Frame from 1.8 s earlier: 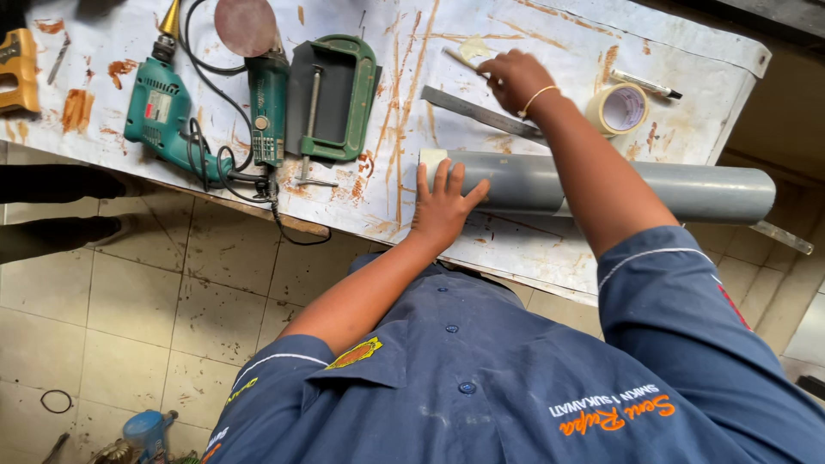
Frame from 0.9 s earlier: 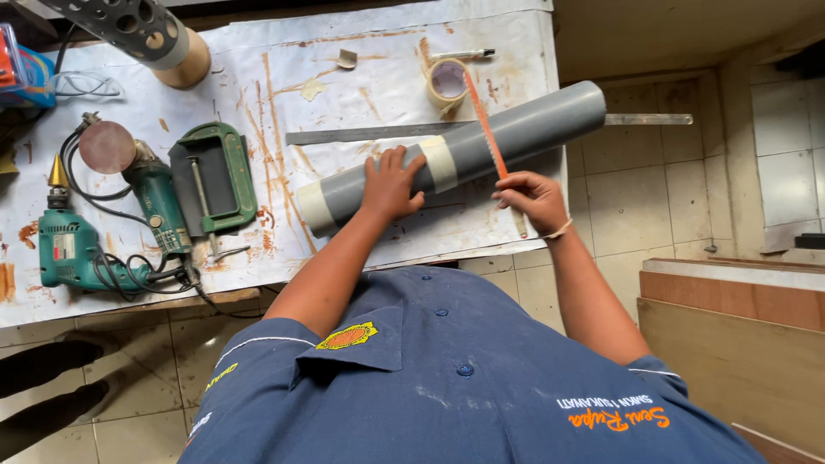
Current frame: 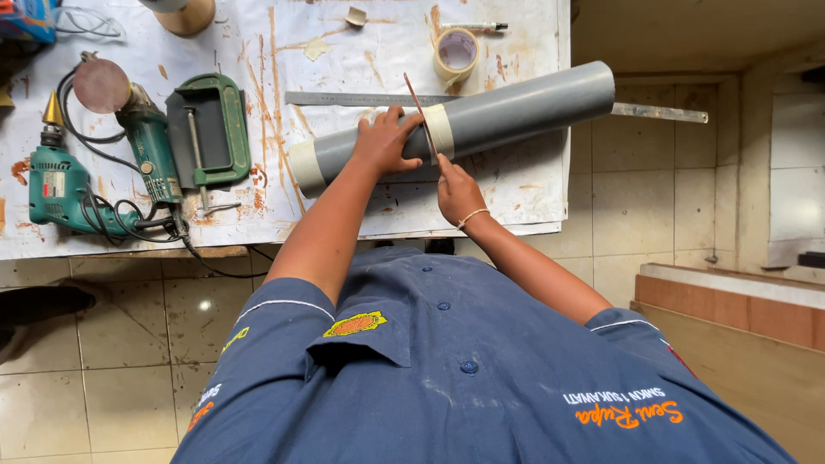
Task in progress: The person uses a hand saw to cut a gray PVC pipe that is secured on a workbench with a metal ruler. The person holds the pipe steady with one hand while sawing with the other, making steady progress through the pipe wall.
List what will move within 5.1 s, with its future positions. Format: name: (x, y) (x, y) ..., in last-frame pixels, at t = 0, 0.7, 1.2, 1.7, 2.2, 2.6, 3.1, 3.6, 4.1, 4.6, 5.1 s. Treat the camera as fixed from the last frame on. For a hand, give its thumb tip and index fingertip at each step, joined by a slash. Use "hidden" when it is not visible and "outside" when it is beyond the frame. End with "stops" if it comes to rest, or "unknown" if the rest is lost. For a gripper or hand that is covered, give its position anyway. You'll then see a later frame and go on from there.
gray PVC pipe with tape bands: (455, 128) (454, 125) (455, 124) (453, 127) (453, 126) (453, 126) (457, 129) (486, 92) (376, 115) (393, 142) (425, 141)
orange hacksaw blade with taped handle: (428, 133) (422, 122) (423, 120) (420, 118) (422, 122) (423, 124) (517, 131) (571, 129) (464, 102) (462, 107) (482, 100)
left hand: (418, 163)/(419, 120) (416, 162)/(416, 120) (416, 162)/(417, 118) (415, 163)/(416, 120) (414, 163)/(416, 121) (409, 170)/(415, 123) (412, 180)/(414, 112) (479, 170)/(442, 112) (457, 148)/(423, 152) (416, 189)/(409, 180) (419, 188)/(433, 125)
right hand: (443, 178)/(438, 155) (438, 182)/(434, 153) (434, 182)/(434, 153) (435, 180)/(432, 148) (438, 180)/(434, 149) (445, 182)/(436, 150) (473, 169)/(483, 188) (470, 205)/(508, 196) (491, 188)/(514, 142) (501, 174)/(507, 126) (520, 159)/(524, 115)

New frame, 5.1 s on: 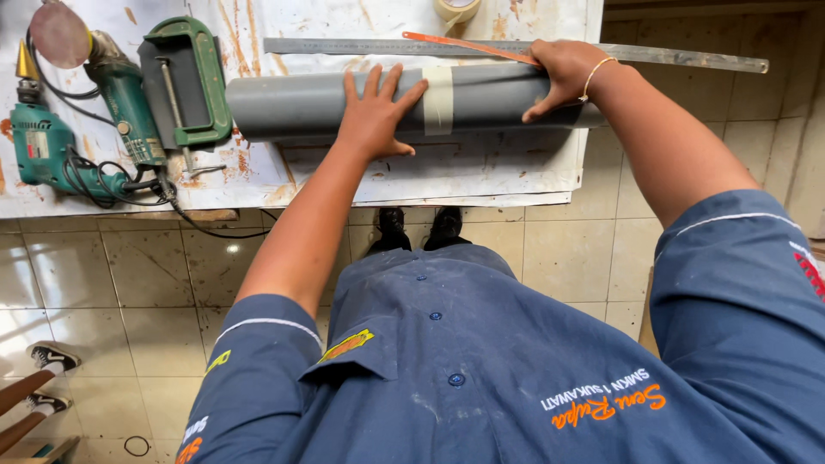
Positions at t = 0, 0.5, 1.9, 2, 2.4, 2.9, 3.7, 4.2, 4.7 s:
orange hacksaw blade with taped handle: (487, 49) (472, 68) (444, 73) (443, 75) (445, 78) (446, 71) (445, 77) (449, 65) (468, 75)
left hand: (410, 156)/(425, 83) (432, 133)/(442, 75) (429, 126)/(445, 68) (428, 127)/(445, 68) (429, 127)/(448, 68) (430, 127)/(448, 70) (429, 127)/(446, 71) (423, 137)/(443, 74) (425, 137)/(457, 72)
right hand: (529, 122)/(538, 67) (475, 131)/(467, 129) (445, 146)/(451, 110) (446, 148)/(452, 113) (449, 150)/(456, 115) (447, 145)/(455, 110) (449, 152)/(454, 118) (450, 135)/(458, 98) (474, 138)/(486, 94)

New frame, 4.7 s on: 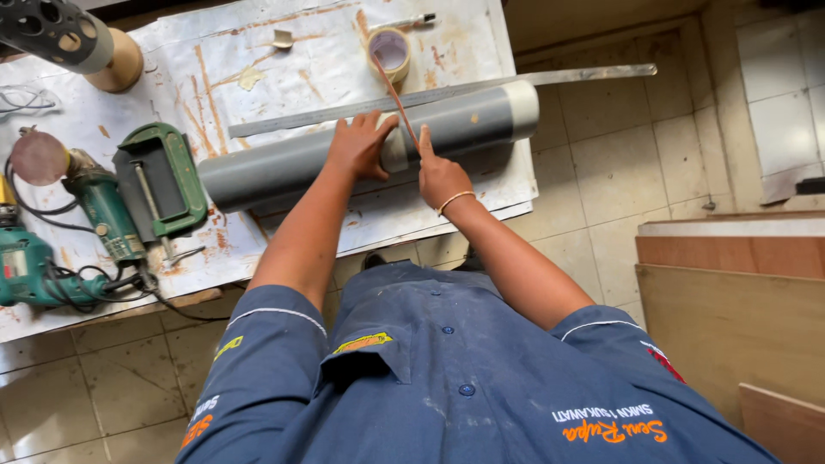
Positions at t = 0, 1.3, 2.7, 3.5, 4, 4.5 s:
gray PVC pipe with tape bands: (371, 146) (532, 113) stops
orange hacksaw blade with taped handle: (405, 117) (581, 67) (561, 72) (562, 74) (562, 75) (566, 80)
left hand: (384, 180)/(396, 119) (538, 146)/(557, 86) (538, 143)/(559, 81) stops
right hand: (425, 167)/(424, 129) (591, 125)/(586, 89) (570, 132)/(567, 98) (573, 133)/(568, 99) (574, 133)/(569, 99) (581, 136)/(574, 103)

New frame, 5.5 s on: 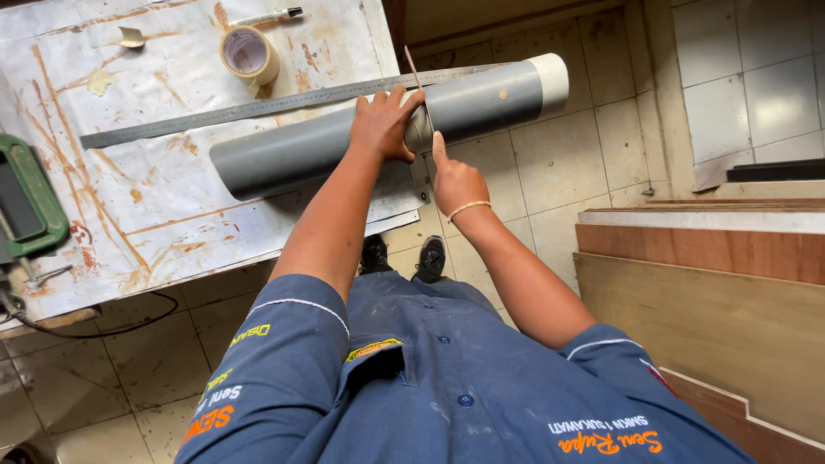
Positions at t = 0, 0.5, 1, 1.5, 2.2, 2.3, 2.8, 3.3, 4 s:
orange hacksaw blade with taped handle: (427, 108) (425, 97) (422, 92) (426, 96) (419, 85) (422, 86) (427, 98) (428, 113) (419, 85)
right hand: (444, 173)/(438, 137) (440, 161)/(433, 123) (436, 149)/(431, 114) (441, 162)/(435, 124) (439, 148)/(435, 112) (438, 144)/(433, 108) (444, 160)/(435, 122) (449, 182)/(439, 143) (435, 140)/(429, 106)

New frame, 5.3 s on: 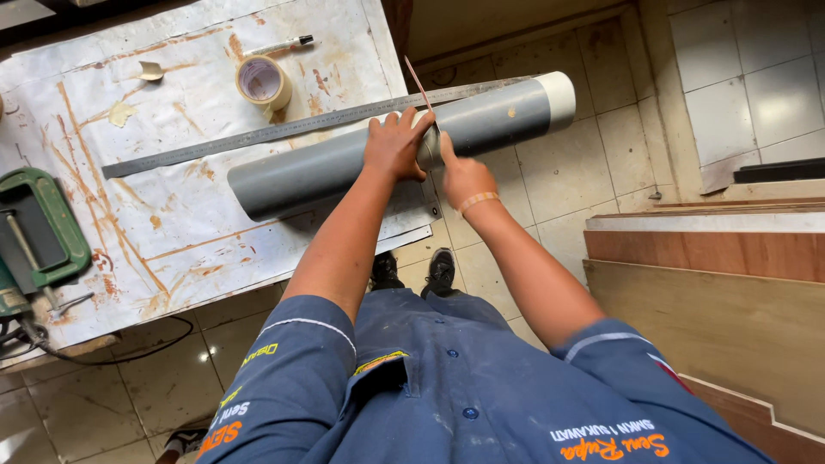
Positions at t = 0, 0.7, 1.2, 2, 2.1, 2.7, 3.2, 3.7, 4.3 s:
orange hacksaw blade with taped handle: (432, 112) (436, 131) (437, 132) (432, 119) (435, 125) (423, 102) (424, 101) (426, 107) (435, 134)
right hand: (452, 172)/(442, 136) (459, 194)/(447, 159) (459, 198)/(448, 162) (453, 179)/(443, 144) (458, 188)/(446, 153) (441, 155)/(434, 124) (440, 151)/(433, 120) (446, 165)/(438, 132) (460, 198)/(448, 163)

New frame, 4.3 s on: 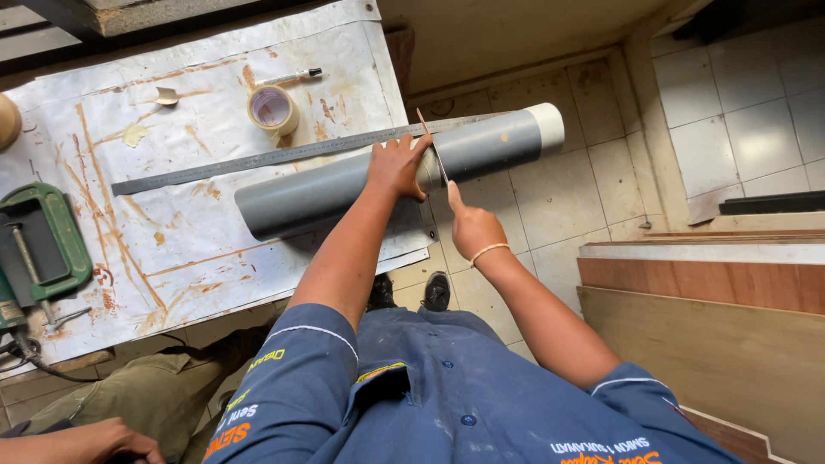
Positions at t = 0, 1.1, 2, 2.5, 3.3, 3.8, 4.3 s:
orange hacksaw blade with taped handle: (438, 160) (434, 142) (434, 147) (430, 133) (436, 148) stops
right hand: (461, 221)/(450, 187) (454, 194)/(445, 162) (453, 205)/(444, 170) (449, 182)/(441, 155) (456, 206)/(444, 171) (457, 202)/(447, 170) (464, 207)/(451, 173)

